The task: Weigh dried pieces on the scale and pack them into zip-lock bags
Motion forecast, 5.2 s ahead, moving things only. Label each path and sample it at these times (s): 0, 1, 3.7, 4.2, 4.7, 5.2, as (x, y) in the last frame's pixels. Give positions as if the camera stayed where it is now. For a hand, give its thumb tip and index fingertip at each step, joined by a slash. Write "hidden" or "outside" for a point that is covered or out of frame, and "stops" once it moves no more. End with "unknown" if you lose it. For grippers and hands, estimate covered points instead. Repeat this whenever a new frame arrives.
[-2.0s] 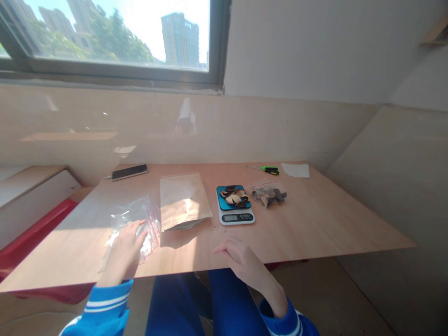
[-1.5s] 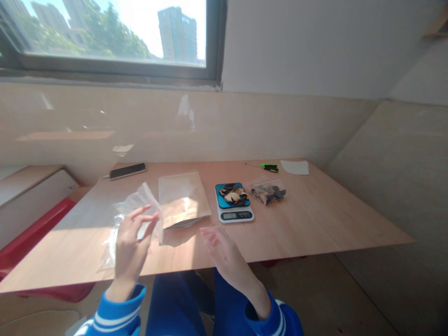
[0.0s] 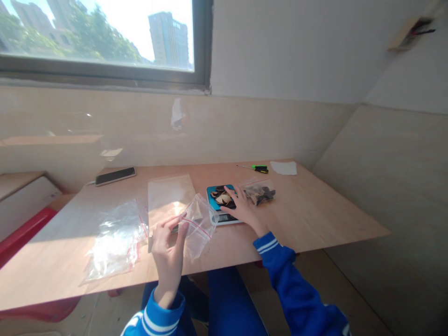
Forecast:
clear zip-lock bag with red seal: (198, 226) (207, 228) (202, 220) (215, 221) (211, 227) (217, 233)
pile of dried slices: (224, 197) (232, 183) (206, 222) (222, 229) (214, 240) (220, 242)
left hand: (185, 225)/(183, 219) (193, 221)/(193, 216) (186, 205)/(201, 202) (191, 209)/(192, 210) (183, 217)/(185, 215) (188, 223)/(188, 224)
right hand: (222, 206)/(226, 188) (227, 188)/(226, 185) (217, 201)/(214, 202) (243, 207)/(235, 206) (243, 216)/(238, 210) (242, 215)/(238, 217)

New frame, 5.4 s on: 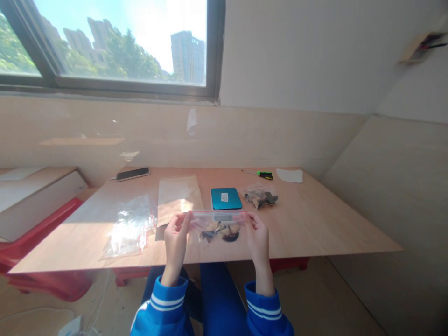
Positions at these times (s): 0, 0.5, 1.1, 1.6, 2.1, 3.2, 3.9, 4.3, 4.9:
left hand: (191, 214)/(191, 217) (186, 214)/(188, 216) (185, 219)/(186, 219) (182, 217)/(183, 219) (186, 221)/(184, 221) (185, 219)/(185, 220) (188, 219)/(189, 219) (188, 219)/(187, 221) (193, 223)/(195, 222)
right hand: (244, 212)/(240, 216) (241, 218)/(237, 218) (244, 214)/(241, 215) (239, 214)/(237, 216) (235, 214)/(232, 215) (239, 213)/(238, 215) (239, 214)/(237, 216) (241, 214)/(240, 217) (233, 216)/(229, 217)

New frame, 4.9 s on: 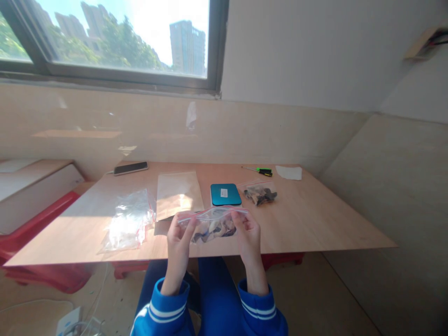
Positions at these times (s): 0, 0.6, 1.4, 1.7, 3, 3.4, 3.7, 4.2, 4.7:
clear zip-lock bag with red seal: (213, 225) (214, 227) (211, 226) (211, 226) (210, 231) stops
pile of dried slices: (214, 229) (215, 232) (212, 231) (212, 231) (210, 236) stops
left hand: (193, 218)/(195, 217) (193, 218)/(192, 217) (195, 219)/(195, 216) (196, 219)/(196, 217) (201, 220)/(199, 222) (200, 223)/(199, 224) (200, 222)/(200, 223) (205, 224)/(204, 225) (204, 225)/(204, 226)
right hand: (233, 212)/(229, 212) (234, 211)/(231, 214) (229, 215)/(223, 214) (225, 216)/(224, 216) (218, 222)/(217, 220) (220, 222)/(219, 223) (219, 222)/(218, 221) (214, 227)/(214, 226) (215, 223)/(215, 225)

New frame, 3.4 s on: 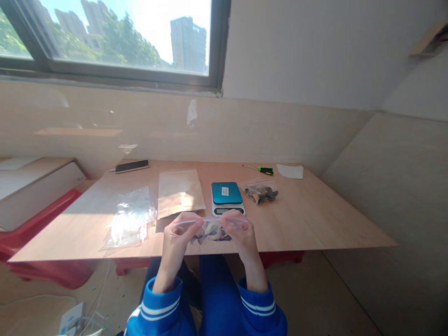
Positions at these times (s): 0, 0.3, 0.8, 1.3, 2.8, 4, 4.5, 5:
clear zip-lock bag with red seal: (211, 230) (211, 232) (210, 233) (211, 232) (227, 236) (264, 199) stops
pile of dried slices: (212, 233) (212, 235) (211, 237) (211, 235) (231, 242) (268, 204) stops
left hand: (202, 221)/(201, 222) (202, 220)/(201, 221) (206, 222)/(206, 223) (205, 223)/(206, 224) (196, 212)/(215, 216) (177, 195)/(181, 188) (181, 202)/(187, 192) (180, 198)/(185, 189)
right hand: (222, 220)/(221, 221) (220, 221)/(219, 219) (216, 225)/(215, 224) (217, 221)/(217, 223) (255, 210)/(239, 221) (198, 206)/(188, 205) unknown

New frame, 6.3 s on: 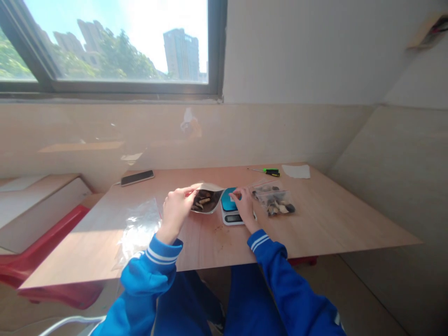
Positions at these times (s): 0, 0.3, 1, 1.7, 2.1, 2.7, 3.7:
handful of dried slices: hidden hidden hidden (248, 190) (237, 194) (231, 193) (231, 193)
left hand: (197, 190)/(198, 187) (198, 191)/(199, 188) (202, 201)/(203, 197) (188, 192)/(189, 189) (188, 194)/(189, 192) (192, 196)/(192, 194) (191, 205)/(194, 199)
right hand: (231, 192)/(234, 193) (228, 192)/(223, 195) unknown

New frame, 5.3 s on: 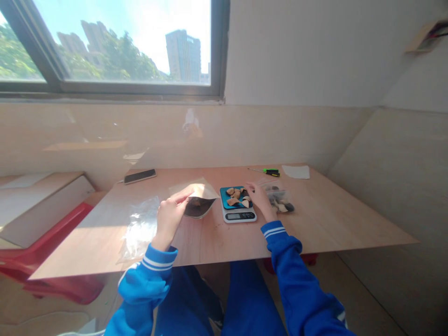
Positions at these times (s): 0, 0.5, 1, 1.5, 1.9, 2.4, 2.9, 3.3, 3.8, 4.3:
clear zip-lock bag with red seal: hidden hidden hidden hidden hidden (144, 225) (147, 221) (197, 203) (209, 222) (226, 221)
left hand: (189, 198)/(191, 194) (194, 204)/(195, 199) (196, 206)/(198, 201) (197, 206)/(198, 201) (194, 207)/(196, 202) (173, 221)/(179, 211) (161, 228)/(163, 226) (200, 237)/(208, 226) (218, 240)/(224, 224) (215, 234)/(219, 227)
right hand: (247, 188)/(243, 185) (201, 216)/(191, 213) (196, 209)/(190, 206) (197, 214)/(197, 212) (197, 225)/(195, 213) (217, 245)/(210, 240) (218, 244)/(209, 240) (218, 223)/(213, 216) (231, 223)/(226, 221) (229, 226)/(229, 227)

